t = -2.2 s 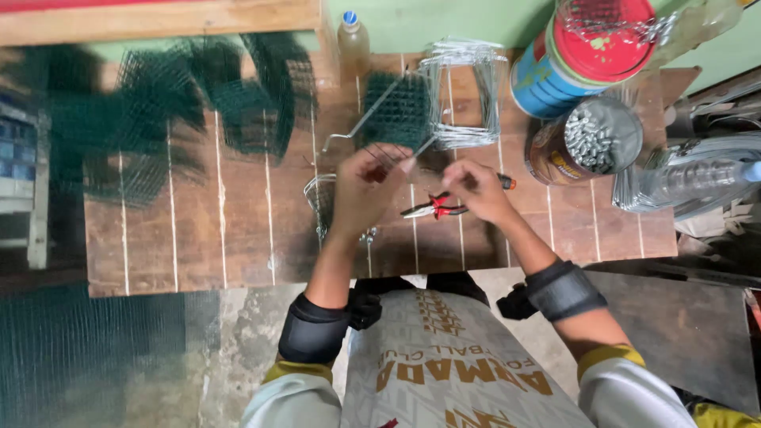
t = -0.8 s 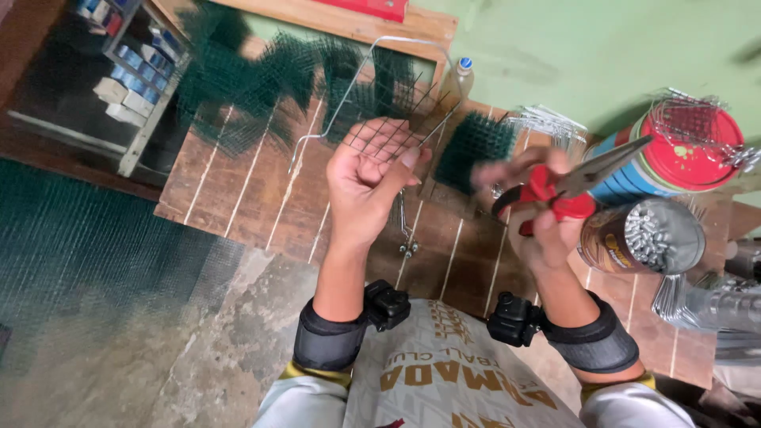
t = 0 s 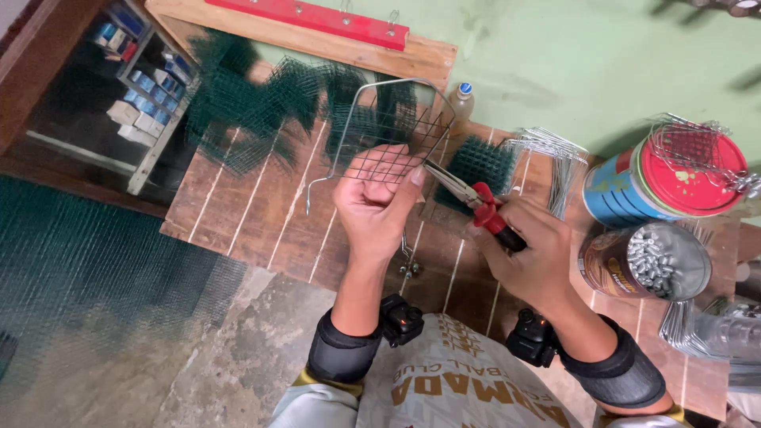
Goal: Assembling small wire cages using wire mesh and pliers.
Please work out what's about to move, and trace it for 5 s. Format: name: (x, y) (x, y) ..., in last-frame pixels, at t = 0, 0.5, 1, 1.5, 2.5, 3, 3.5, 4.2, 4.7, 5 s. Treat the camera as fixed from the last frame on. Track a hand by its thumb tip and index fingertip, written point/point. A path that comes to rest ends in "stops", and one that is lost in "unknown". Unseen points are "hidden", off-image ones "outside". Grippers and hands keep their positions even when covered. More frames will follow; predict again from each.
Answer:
bent wire frame with mesh panel: (390, 131) (410, 131) (418, 130) (433, 130) (476, 195) (488, 193) (473, 200) (463, 170) (469, 170) (473, 164)
red-handled long-nose pliers: (482, 208) (480, 204) (487, 205) (491, 203) (520, 223) (531, 232) (535, 234) (541, 221) stops
left hand: (416, 176)/(396, 149) (430, 175)/(417, 150) (435, 173)/(419, 147) (438, 166)/(422, 140) (460, 247)/(472, 183) (472, 246)/(473, 192) (474, 242)/(465, 198) (482, 216)/(462, 165) (488, 197)/(474, 173) (493, 191)/(479, 169)
right hand: (475, 228)/(491, 223) (468, 225)/(492, 226) (483, 228)/(499, 225) (489, 231)/(502, 229) (523, 213)/(540, 211) (523, 228)/(540, 221) (517, 233)/(540, 223) (518, 225)/(551, 230) (522, 240)/(546, 239) (523, 238)/(546, 239)

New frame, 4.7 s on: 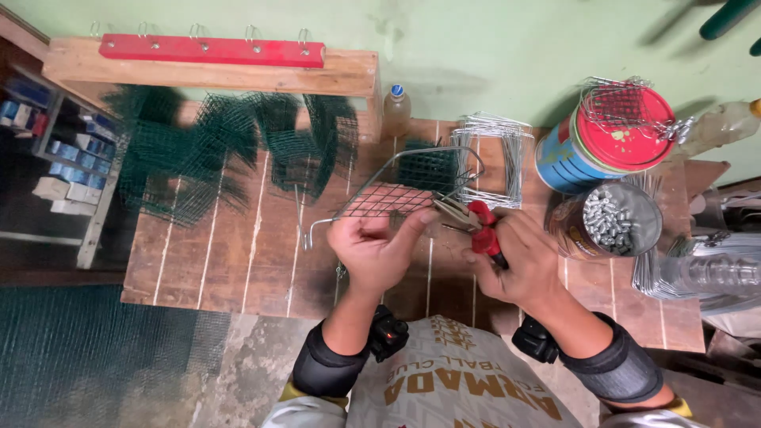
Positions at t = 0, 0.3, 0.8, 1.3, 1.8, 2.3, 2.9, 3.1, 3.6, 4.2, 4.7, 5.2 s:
bent wire frame with mesh panel: (402, 188) (403, 183) (403, 181) (408, 181) (411, 167) (462, 186) (449, 185) (413, 167) (375, 171) (384, 225) (423, 196) (427, 187)
red-handled long-nose pliers: (479, 226) (481, 225) (481, 226) (483, 228) (498, 223) (562, 186) (531, 195) (503, 212) (463, 227) (480, 239) (515, 227) (514, 224)
left hand: (426, 212)/(407, 191) (429, 205)/(410, 187) (430, 207)/(403, 180) (437, 206)/(411, 180) (434, 201)/(402, 167) (477, 226)/(481, 180) (474, 214)/(470, 184) (445, 196)/(434, 166) (408, 187)/(398, 164) (414, 207)/(409, 190) (449, 233)/(441, 193) (451, 229)/(450, 188)
right hand: (470, 245)/(493, 241) (472, 242)/(493, 239) (471, 247)/(492, 243) (473, 248)/(493, 243) (484, 240)/(495, 231) (533, 206)/(532, 203) (521, 211)/(518, 209) (497, 229)/(500, 233) (463, 243)/(469, 250) (481, 255)/(477, 245) (497, 243)/(519, 229) (494, 233)/(520, 220)

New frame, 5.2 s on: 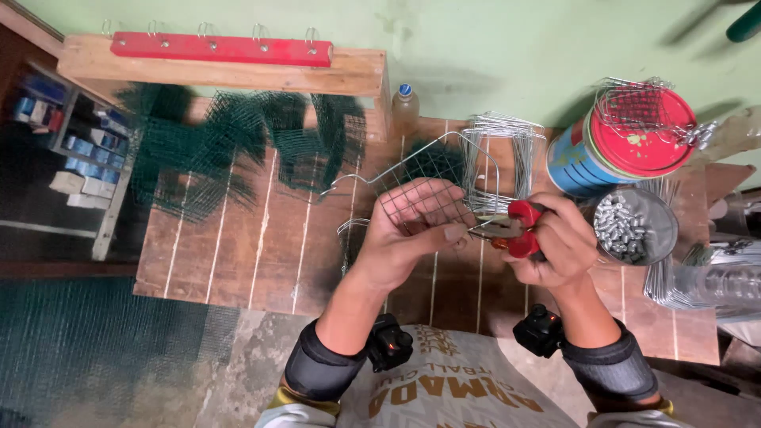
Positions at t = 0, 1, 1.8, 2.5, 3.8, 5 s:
bent wire frame with mesh panel: (428, 190) (423, 205) (435, 214) (432, 222) (428, 196) (424, 161)
red-handled long-nose pliers: (518, 228) (515, 226) (520, 230) (521, 230) (515, 233) (494, 222)
left hand: (452, 234)/(452, 192) (474, 204)/(463, 184) (466, 199)/(458, 191) (460, 202)/(461, 192) (458, 209)/(439, 181) (401, 150)/(377, 163)
right hand: (497, 238)/(525, 224) (504, 239)/(518, 231) (515, 248)/(525, 238) (513, 242)/(529, 238) (506, 249)/(529, 242) (492, 233)/(501, 243)

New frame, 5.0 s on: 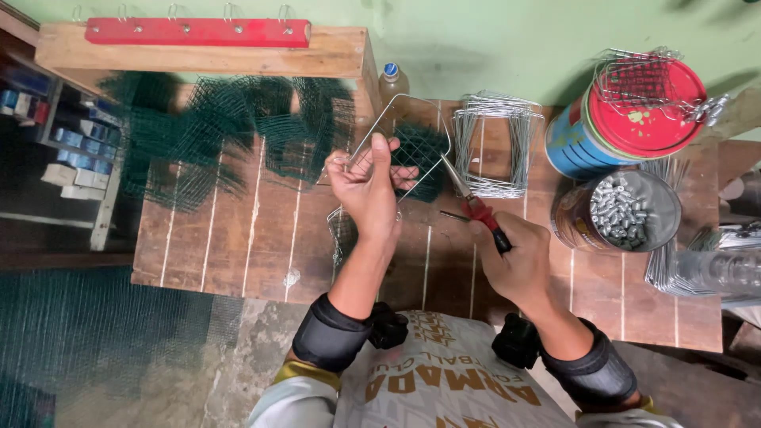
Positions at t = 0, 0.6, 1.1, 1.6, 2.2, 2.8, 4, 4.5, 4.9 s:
bent wire frame with mesh panel: (402, 149) (427, 128) (435, 109) (455, 96) (450, 94) (462, 142) (519, 167) (508, 151) (513, 155)
red-handled long-nose pliers: (477, 210) (499, 190) (517, 184) (487, 215) (487, 215) (486, 220) (507, 233) (492, 240) (491, 241)
left hand: (376, 139)/(354, 152) (409, 168)/(394, 131) (426, 192)/(391, 123) (434, 184)/(392, 116) (432, 183)/(423, 134) (432, 185)/(449, 153) (450, 253)/(462, 180) (446, 242)/(448, 188) (436, 228)/(453, 185)
right hand: (474, 223)/(485, 232) (496, 200)/(503, 210) (513, 199)/(515, 205) (482, 245)/(490, 226) (488, 232)/(504, 233) (484, 233)/(489, 225) (489, 234)/(512, 215) (483, 246)/(497, 238) (478, 251)/(495, 244)

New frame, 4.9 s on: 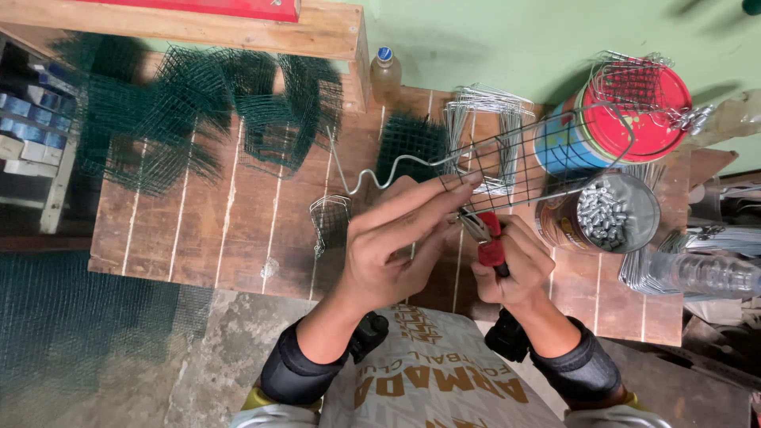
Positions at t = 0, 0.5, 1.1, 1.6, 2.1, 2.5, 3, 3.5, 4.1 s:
bent wire frame with mesh panel: (529, 155) (521, 147) (480, 157) (508, 144) (492, 140) (474, 130) (427, 164) (419, 177) (396, 87)
red-handled long-nose pliers: (487, 239) (493, 234) (491, 239) (492, 231) (488, 234) (500, 221) (499, 225) (507, 223) (535, 169)
left hand: (438, 226)/(466, 183) (444, 224)/(457, 177) (441, 215)/(456, 176) (441, 226)/(445, 173) (433, 219)/(446, 169) (370, 190)/(360, 178) (387, 194)/(388, 139) (383, 220)/(426, 196) (405, 173)/(400, 114)
right hand: (474, 249)/(491, 242) (481, 245)/(499, 232) (483, 254)/(501, 252) (481, 250)/(503, 238) (481, 252)/(496, 249) (497, 238)/(509, 234) (508, 245)/(514, 238) (512, 240)/(523, 230) (505, 197)/(504, 182)

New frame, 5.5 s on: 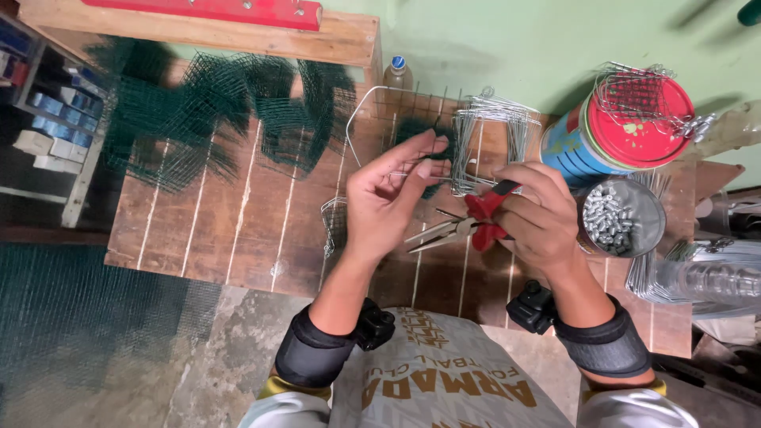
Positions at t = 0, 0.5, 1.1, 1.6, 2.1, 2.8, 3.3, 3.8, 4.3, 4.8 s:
bent wire frame with mesh panel: (407, 133) (415, 129) (365, 101) (355, 105) (348, 115) (351, 121) (352, 121) (357, 120) (372, 125) (375, 128)
red-handled long-nose pliers: (479, 222) (494, 229) (509, 218) (460, 199) (457, 207) (465, 205) (472, 203) (467, 213) (467, 214) (473, 211)
left hand: (427, 167)/(429, 133) (440, 170)/(436, 126) (407, 139)/(381, 91) (404, 143)/(373, 96) (399, 149)/(366, 106) (402, 153)/(369, 110) (400, 158)/(369, 116) (408, 155)/(376, 111) (416, 159)/(386, 115) (425, 170)/(395, 122)
right hand: (490, 221)/(503, 216) (500, 241)/(520, 225) (511, 242)/(502, 237) (479, 211)/(458, 236) (483, 218)/(474, 247) (472, 224)/(467, 243) (471, 227)/(480, 223) (483, 229)/(472, 249) (483, 227)/(473, 249) (482, 235)/(470, 213)

